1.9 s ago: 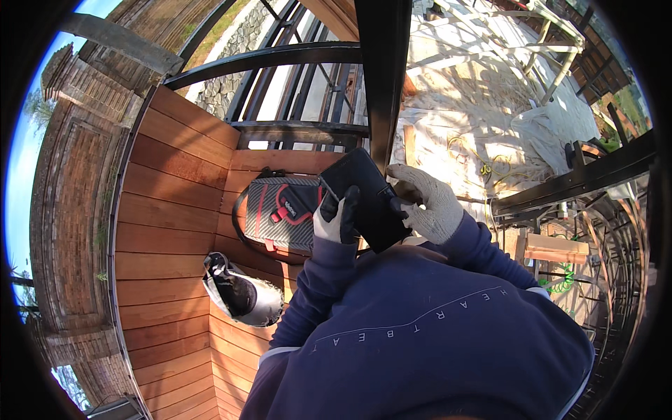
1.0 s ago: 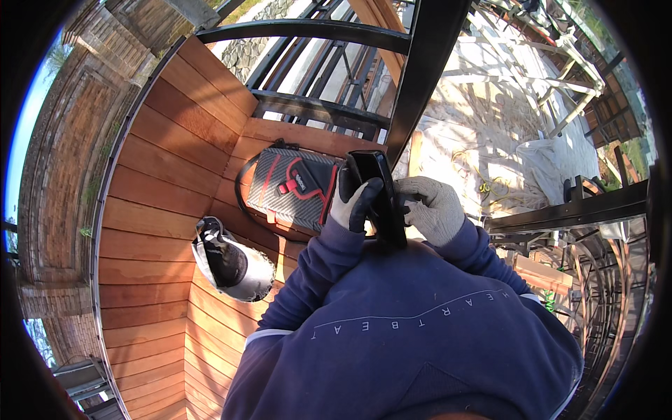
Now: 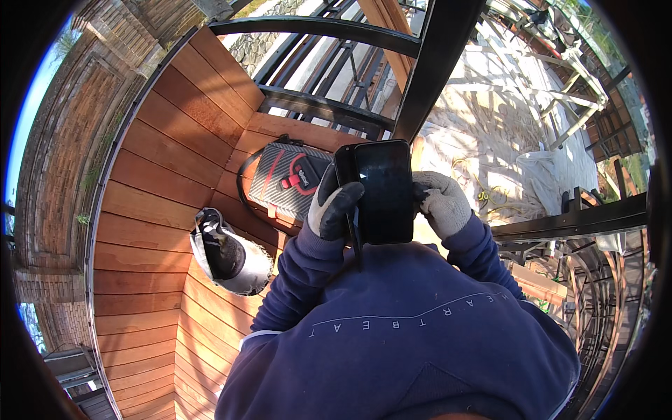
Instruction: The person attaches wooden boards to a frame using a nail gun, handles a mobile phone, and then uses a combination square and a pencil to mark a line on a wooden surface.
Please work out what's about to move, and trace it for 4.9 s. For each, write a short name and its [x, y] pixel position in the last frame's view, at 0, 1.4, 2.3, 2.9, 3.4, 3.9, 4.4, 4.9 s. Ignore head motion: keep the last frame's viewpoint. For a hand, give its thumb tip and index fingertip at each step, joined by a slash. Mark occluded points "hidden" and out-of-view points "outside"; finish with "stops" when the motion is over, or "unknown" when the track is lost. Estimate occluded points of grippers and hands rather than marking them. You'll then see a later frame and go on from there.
black phone in flip case: [380, 193] [375, 199] [409, 192] hidden hidden hidden hidden hidden
grey and red sling bag: [290, 181] [290, 181] [302, 180] [290, 174] [304, 171] [310, 168] [309, 170] [292, 189]
left hand: [355, 189]/[361, 160] [359, 179]/[352, 159] [339, 203]/[323, 179] [322, 193]/[316, 178] [338, 165]/[328, 159] [341, 186]/[335, 162] [343, 203]/[336, 178] [299, 229]/[297, 211]
right hand: [427, 199]/[403, 181] [426, 202]/[405, 179] [447, 203]/[428, 178] [332, 183]/[321, 174] [352, 214]/[349, 210] [354, 204]/[356, 198] [358, 203]/[365, 198] [365, 154]/[368, 150]

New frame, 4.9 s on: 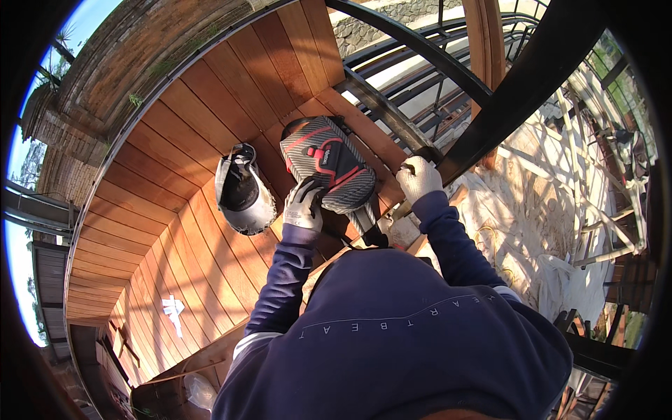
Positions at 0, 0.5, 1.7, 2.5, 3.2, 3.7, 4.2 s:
left hand: [314, 201]/[321, 186] [302, 223]/[296, 205] [318, 264]/[309, 252] [325, 344]/[319, 340] [384, 386]/[386, 385] [328, 402]/[331, 400] [313, 410]/[315, 409]
right hand: [405, 171]/[409, 169] [415, 184]/[413, 184] [412, 186]/[412, 187] [428, 259]/[430, 255] [297, 317]/[298, 318] [261, 329]/[260, 325] [216, 376]/[218, 375]

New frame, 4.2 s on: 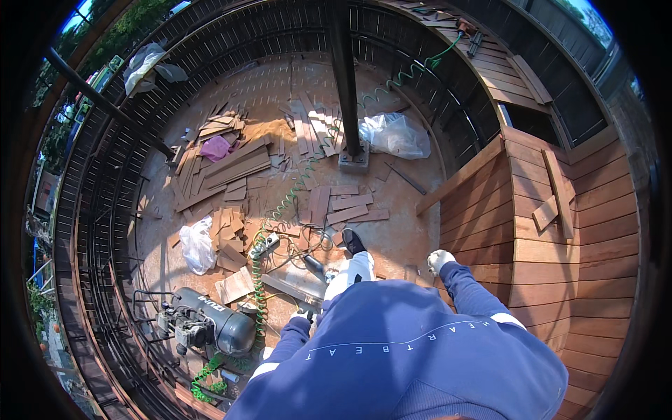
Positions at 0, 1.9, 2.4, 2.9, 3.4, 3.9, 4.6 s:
orange pneumatic nail gun: [467, 29] [467, 29] [467, 29] [467, 29] [470, 40] [448, 11] [402, 6]
left hand: [311, 316]/[309, 316] [239, 115]/[240, 118] [266, 92]/[266, 94] [336, 32]/[339, 32] outside [400, 4]/[402, 4] [400, 4]/[402, 4]
right hand: [427, 258]/[425, 261] [329, 121]/[332, 124] [332, 92]/[335, 95] [420, 38]/[430, 36] [467, 44]/[478, 43] [437, 17]/[447, 15] [401, 9]/[400, 10]

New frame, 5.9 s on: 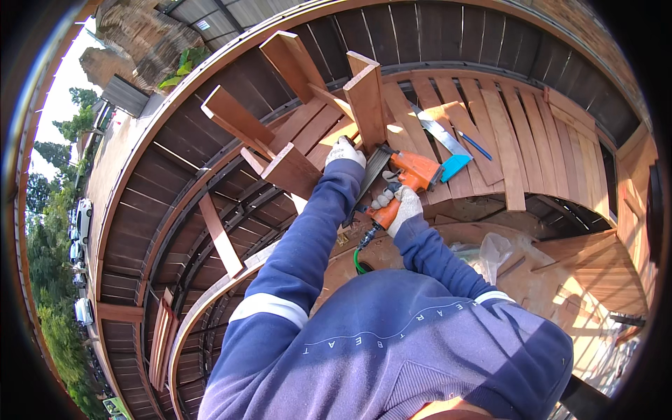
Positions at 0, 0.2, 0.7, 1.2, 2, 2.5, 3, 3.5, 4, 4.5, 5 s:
orange pneumatic nail gun: [403, 181] [403, 181] [426, 188] [506, 251] [540, 361] [564, 339] [588, 344] [563, 354] [564, 356] [561, 357] [550, 351]
wooden stool frame: [309, 121] [308, 121] [317, 133] stops
left hand: [355, 152]/[346, 144] [354, 150]/[346, 144] [371, 176]/[363, 150] [422, 253]/[424, 243] [511, 270]/[519, 264] [594, 263]/[598, 264] [636, 241]/[638, 245] unknown
right hand: [397, 186]/[391, 177] [394, 186]/[388, 178] [425, 198]/[421, 202] [492, 261]/[497, 242] [528, 355]/[536, 354] [557, 329]/[563, 330] [584, 336]/[583, 338] [562, 347]/[558, 350] [564, 350]/[561, 353] [561, 349]/[558, 352] [550, 345]/[547, 348]

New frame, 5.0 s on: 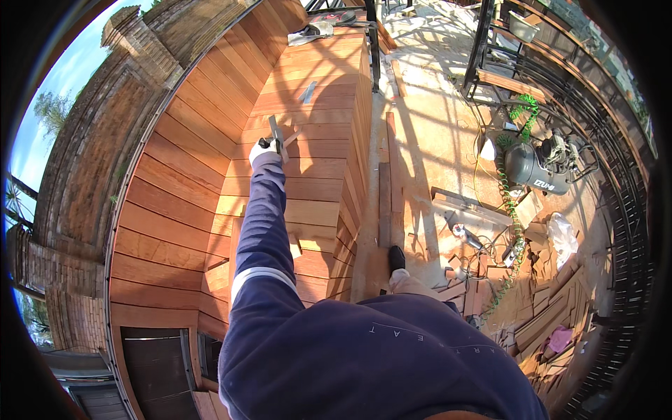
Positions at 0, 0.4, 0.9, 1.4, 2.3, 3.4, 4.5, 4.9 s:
orange pneumatic nail gun: [475, 327] [467, 363] [448, 404] outside outside hidden hidden outside
silver strip of nails: [274, 130] [251, 158] [345, 176] [453, 418] hidden hidden hidden hidden
left hand: [277, 140]/[275, 142] [259, 169]/[258, 172] [339, 186]/[339, 180] [452, 407]/[456, 406] outside unknown
right hand: [468, 331]/[471, 331] [454, 373]/[459, 372] [435, 410]/[443, 406] outside outside unknown

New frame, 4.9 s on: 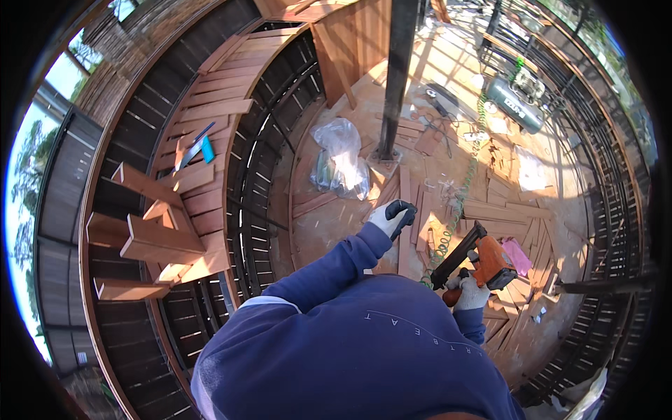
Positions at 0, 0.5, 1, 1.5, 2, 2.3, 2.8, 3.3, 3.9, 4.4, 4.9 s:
orange pneumatic nail gun: [481, 265] [313, 167] [218, 188] [204, 197] [207, 201] [207, 201] [199, 189] [200, 191] [216, 212] [223, 233] [225, 235]
wooden stool frame: [155, 233] [155, 233] [154, 241] [159, 255] [162, 259] [162, 258] [162, 257] [162, 258] [157, 253] stops
left hand: [408, 211]/[411, 210] [205, 260]/[202, 253] [141, 262]/[144, 255] [185, 234]/[186, 230] [188, 238]/[188, 232] [190, 239]/[190, 234] [187, 236]/[189, 231] [187, 237]/[189, 233] [183, 232]/[183, 233] [182, 227]/[179, 239] [181, 226]/[178, 239]
right hand: [462, 279]/[468, 264] [317, 185]/[315, 182] [224, 188]/[213, 195] [210, 200]/[200, 208] [213, 205]/[202, 213] [214, 206]/[203, 214] [204, 192]/[195, 201] [206, 193]/[196, 203] [223, 217]/[214, 225] [232, 242]/[220, 246] [234, 245]/[221, 249]

